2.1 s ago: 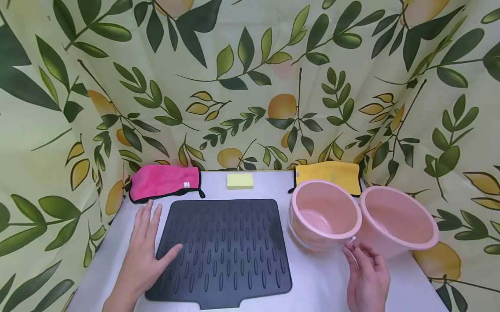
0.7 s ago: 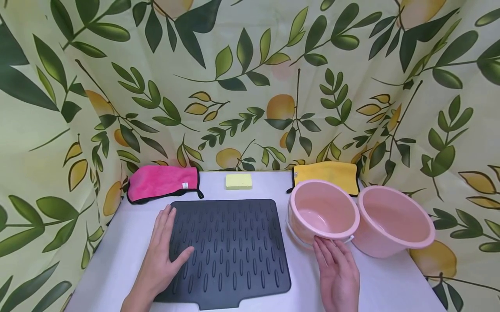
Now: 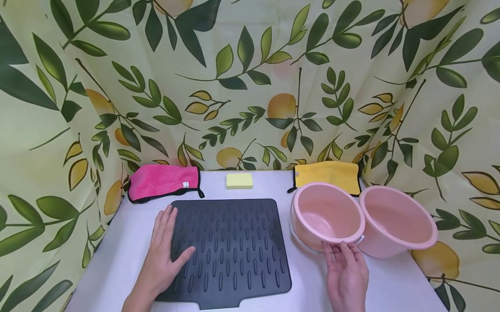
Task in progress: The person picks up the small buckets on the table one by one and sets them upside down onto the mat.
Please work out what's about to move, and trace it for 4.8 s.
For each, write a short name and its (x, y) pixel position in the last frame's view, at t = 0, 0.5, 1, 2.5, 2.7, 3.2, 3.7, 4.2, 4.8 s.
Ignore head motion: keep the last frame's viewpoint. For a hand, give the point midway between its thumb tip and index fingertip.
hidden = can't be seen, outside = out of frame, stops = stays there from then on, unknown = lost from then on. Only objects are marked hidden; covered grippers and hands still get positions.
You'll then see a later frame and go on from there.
small pink bucket: (325, 218) (325, 219) (319, 216) (296, 216) (295, 216) (285, 217) (273, 221) (264, 222) (254, 224)
left hand: (186, 229) (188, 230) (194, 230) (212, 225) (214, 224) (222, 224) (226, 227) (227, 224) (222, 223)
right hand: (348, 242) (352, 243) (351, 238) (334, 238) (334, 238) (325, 236) (314, 239) (306, 241) (296, 244)

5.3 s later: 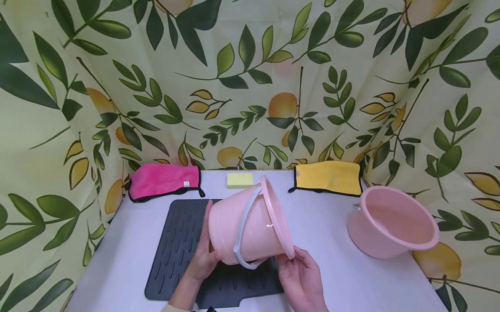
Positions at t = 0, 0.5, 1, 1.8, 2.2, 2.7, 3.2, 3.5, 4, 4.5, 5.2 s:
small pink bucket: (249, 224) (242, 224) (238, 225) (224, 223) (210, 217) (184, 218) (171, 218) (170, 218) (170, 215) (168, 220) (162, 220)
left hand: (218, 224) (214, 223) (209, 224) (195, 222) (181, 221) (154, 222) (140, 223) stops
right hand: (291, 244) (286, 242) (284, 243) (278, 242) (301, 238) (308, 240) stops

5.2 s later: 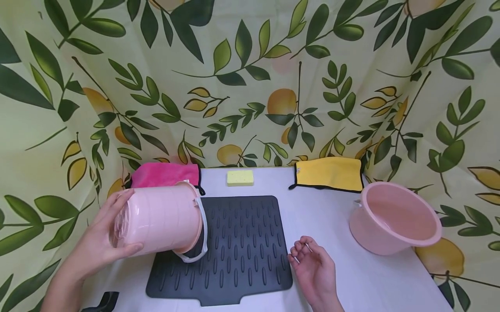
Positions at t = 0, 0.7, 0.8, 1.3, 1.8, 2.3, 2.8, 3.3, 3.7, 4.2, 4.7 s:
small pink bucket: (161, 219) (172, 222) (174, 221) (186, 219) (187, 222) stops
left hand: (138, 220) (157, 213) (162, 211) (181, 206) (191, 208) (194, 209) (196, 210) (198, 209) stops
right hand: (310, 241) (310, 241) (311, 241) (312, 241) (312, 240) (311, 240) (320, 238) (327, 236) (335, 236) (339, 234) (341, 235)

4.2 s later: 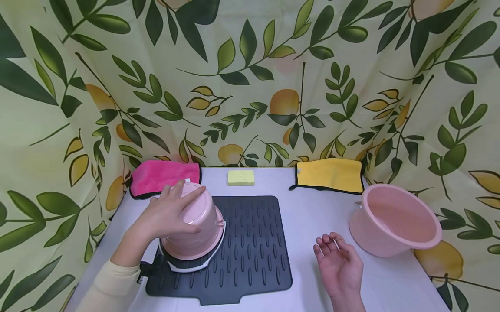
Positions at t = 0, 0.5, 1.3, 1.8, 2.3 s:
left hand: (202, 208) (203, 208) (208, 206) (216, 199) (225, 204)
right hand: (340, 235) (342, 236) (352, 238) (362, 241) (379, 241)

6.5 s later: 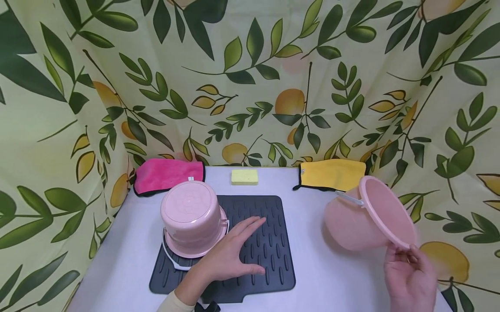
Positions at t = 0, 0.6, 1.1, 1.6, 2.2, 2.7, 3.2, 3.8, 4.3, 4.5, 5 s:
small pink bucket: hidden (354, 215) (343, 214) (333, 213) (322, 212) (313, 213) (305, 213) (304, 212) (300, 211) stops
left hand: (269, 246) (272, 245) (271, 234) (275, 231) (287, 229) (283, 223) (279, 221) (280, 221) (276, 218) stops

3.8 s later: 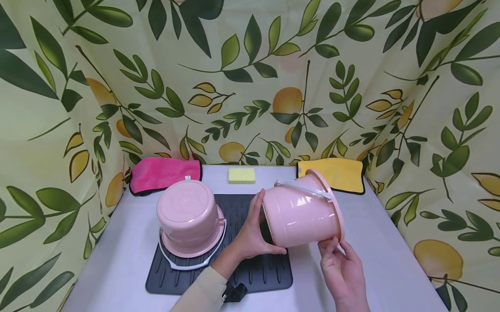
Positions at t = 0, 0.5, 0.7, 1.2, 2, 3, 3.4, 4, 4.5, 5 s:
small pink bucket: (302, 211) (298, 210) (298, 209) (295, 209) (274, 209) (271, 226) (270, 228) (261, 228) stops
left hand: (277, 221) (274, 218) (274, 217) (273, 215) (263, 213) (272, 224) (273, 225) (271, 219) (274, 219) (278, 219)
right hand: (340, 235) (331, 236) (329, 236) (319, 245) (336, 242) (340, 241) stops

